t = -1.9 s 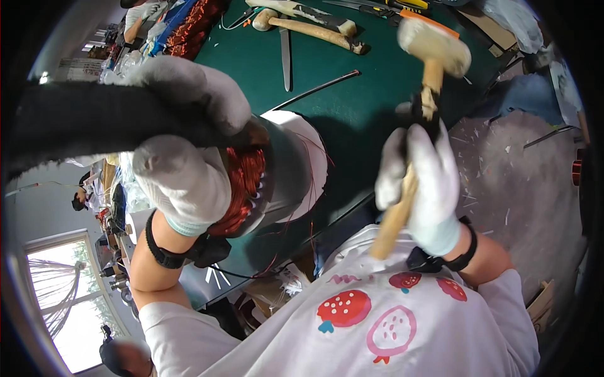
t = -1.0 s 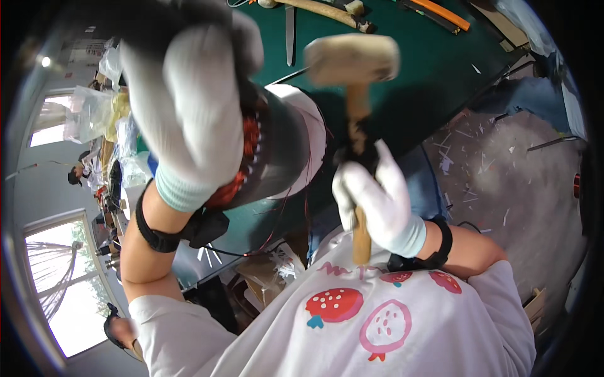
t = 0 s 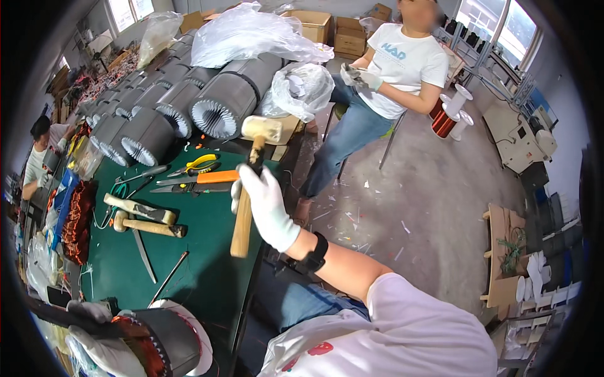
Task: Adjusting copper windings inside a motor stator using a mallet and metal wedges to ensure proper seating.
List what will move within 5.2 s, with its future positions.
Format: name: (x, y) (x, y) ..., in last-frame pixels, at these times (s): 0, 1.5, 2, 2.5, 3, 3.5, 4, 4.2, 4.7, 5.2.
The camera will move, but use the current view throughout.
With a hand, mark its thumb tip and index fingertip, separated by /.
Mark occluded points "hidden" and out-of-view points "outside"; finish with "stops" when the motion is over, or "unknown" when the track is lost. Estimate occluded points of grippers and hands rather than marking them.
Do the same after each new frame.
mallet with black-taped handle: (251, 181) (251, 171) (252, 170) (252, 171) (253, 171) (254, 170) (255, 168) (258, 170) (231, 299) (211, 337)
long black wedge bar: (75, 319) hidden hidden hidden hidden hidden (75, 332) (68, 326) (88, 324) (84, 316)
left hand: (73, 326)/(76, 297) (77, 335)/(76, 317) (76, 329)/(77, 313) (88, 329)/(75, 315) (86, 335)/(74, 319) (72, 344)/(85, 320) (76, 338)/(76, 310) (62, 329)/(78, 310) (84, 350)/(92, 294) (96, 345)/(96, 288)
right hand: (242, 168)/(239, 176) (245, 161)/(242, 165) (245, 162)/(243, 166) (246, 161)/(244, 166) (247, 160)/(244, 166) (250, 160)/(247, 165) (254, 156)/(250, 161) (258, 153)/(254, 163) (232, 315)/(226, 303) (212, 356)/(206, 338)

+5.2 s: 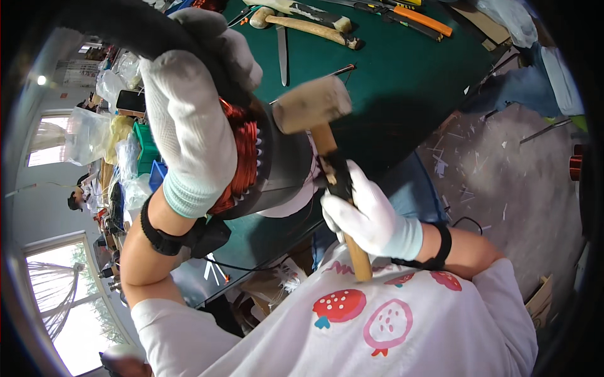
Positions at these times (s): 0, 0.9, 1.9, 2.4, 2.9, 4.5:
motor stator with copper windings: (262, 160) (271, 138) (278, 165) (265, 169) (275, 165) (249, 171)
mallet with black-taped handle: (337, 177) (398, 93) (385, 143) (411, 127) (326, 173) (356, 149)
long black wedge bar: (165, 40) (137, 68) (145, 83) (141, 86) (143, 97) (144, 62)
left hand: (149, 82)/(221, 20) (128, 77)/(189, 26) (105, 163)/(181, 35) (123, 121)/(190, 47) (110, 165)/(186, 45) (113, 146)/(185, 40)
right hand: (325, 202)/(324, 176) (369, 96)/(355, 93) (351, 165)/(334, 161) (405, 107)/(383, 111) (331, 181)/(320, 159) (325, 184)/(319, 162)

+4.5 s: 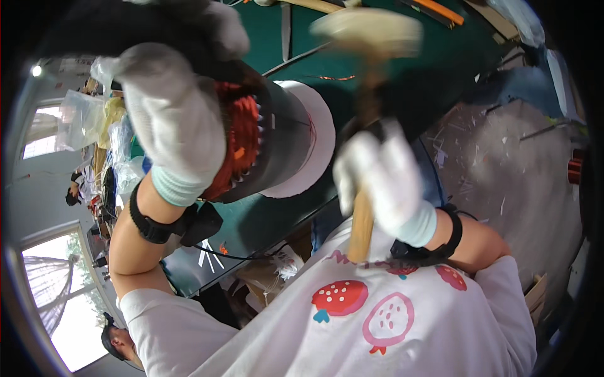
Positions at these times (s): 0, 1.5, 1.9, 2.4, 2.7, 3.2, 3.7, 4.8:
motor stator with copper windings: (257, 137) (224, 137) (221, 140) (218, 136) (199, 144) (199, 144) (199, 144) (221, 130)
mallet with black-taped handle: (368, 127) outside stops
long black wedge bar: (142, 30) (254, 22) stops
left hand: (94, 103)/outside (268, 170)/(238, 146) (245, 170)/(219, 155) (214, 189)/(204, 175) (85, 276)/(46, 229) (52, 288)/(28, 261) (56, 274)/(35, 248) (276, 159)/(237, 139)
right hand: (336, 163)/(328, 140) (373, 85)/(362, 64) (359, 75)/(348, 51) (363, 45)/(347, 31) (356, 37)/(349, 30) outside (381, 55)/(384, 47) unknown

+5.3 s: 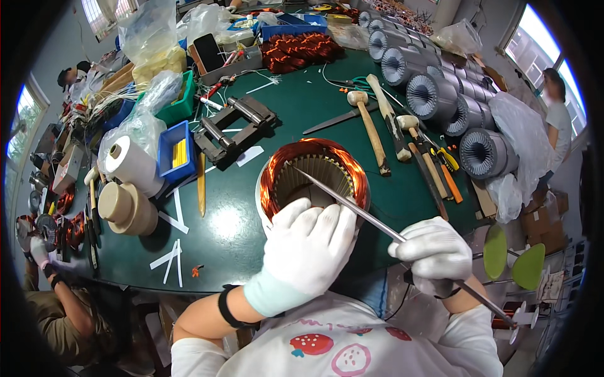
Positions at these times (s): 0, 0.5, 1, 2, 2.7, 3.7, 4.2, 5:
motor stator with copper windings: (313, 187) (319, 191) (321, 195) (323, 190) (323, 187) (325, 189) (319, 186) (318, 187)
plain wooden-handled mallet: (371, 131) (371, 131) (371, 131) (371, 131) (371, 131) (371, 131) (371, 131) (421, 134)
thin pointed metal rod: (401, 241) (367, 252) (418, 215) (427, 191) (419, 229) (401, 175) stops
left hand: (339, 235)/(352, 205) (324, 242)/(315, 216) (328, 250)/(327, 216) (334, 244)/(316, 217) (333, 239)/(333, 213) (320, 240)/(318, 216) (343, 240)/(349, 208) (356, 226)/(352, 200)
right hand: (405, 281)/(410, 270) (365, 279)/(367, 271) (514, 241)/(488, 237) (407, 201)/(393, 190) (439, 283)/(437, 273) (432, 199)/(411, 193) (392, 162)/(386, 153) (443, 179)/(442, 148)

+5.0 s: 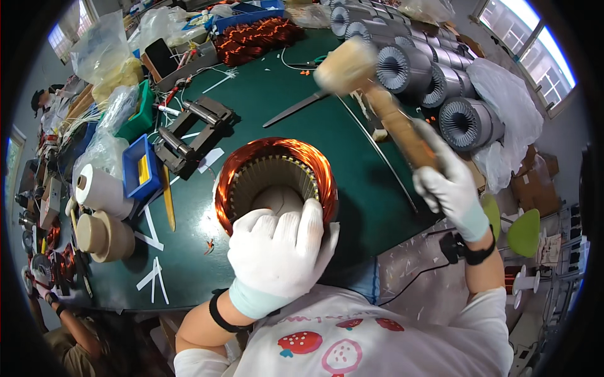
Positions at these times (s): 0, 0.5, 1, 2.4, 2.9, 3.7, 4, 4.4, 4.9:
plain wooden-handled mallet: (389, 115) (382, 162) (359, 125) (343, 192) stops
flat gray metal file: (296, 107) (296, 107) (296, 107) (367, 118) (390, 110) (297, 85) (269, 85) (260, 52) (366, 57)
left hand: (324, 228)/(315, 202) (313, 233)/(317, 209) (308, 236)/(315, 214) (297, 239)/(302, 225) (300, 237)/(300, 220) (325, 232)/(309, 218) (327, 231)/(310, 224) (326, 228)/(307, 226) (328, 241)/(307, 236)
right hand: (422, 163)/(417, 125) (432, 196)/(423, 157) (417, 175)/(394, 135) (369, 102)/(349, 96) (382, 139)/(382, 136) (283, 163)/(285, 147) (272, 163)/(264, 151) (276, 135)/(274, 132) (349, 113)/(329, 114)

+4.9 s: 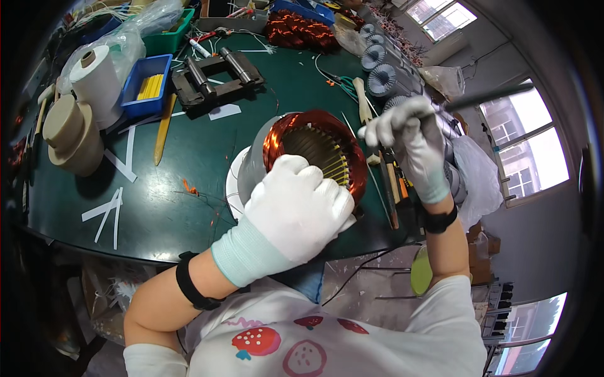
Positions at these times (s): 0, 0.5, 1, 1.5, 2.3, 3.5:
flat gray metal file: (455, 104) (450, 134) (375, 136) (375, 136) (375, 136) (343, 141)
left hand: (337, 223)/(330, 209) (328, 228)/(327, 209) (311, 222)/(327, 184) (308, 236)/(312, 198) (237, 164)/(253, 118) (299, 103)/(302, 92)
right hand: (420, 126)/(394, 120) (431, 143)/(409, 134) (371, 171)/(379, 141) (341, 220)/(333, 193) (326, 225)/(342, 191) (351, 165)/(354, 161)

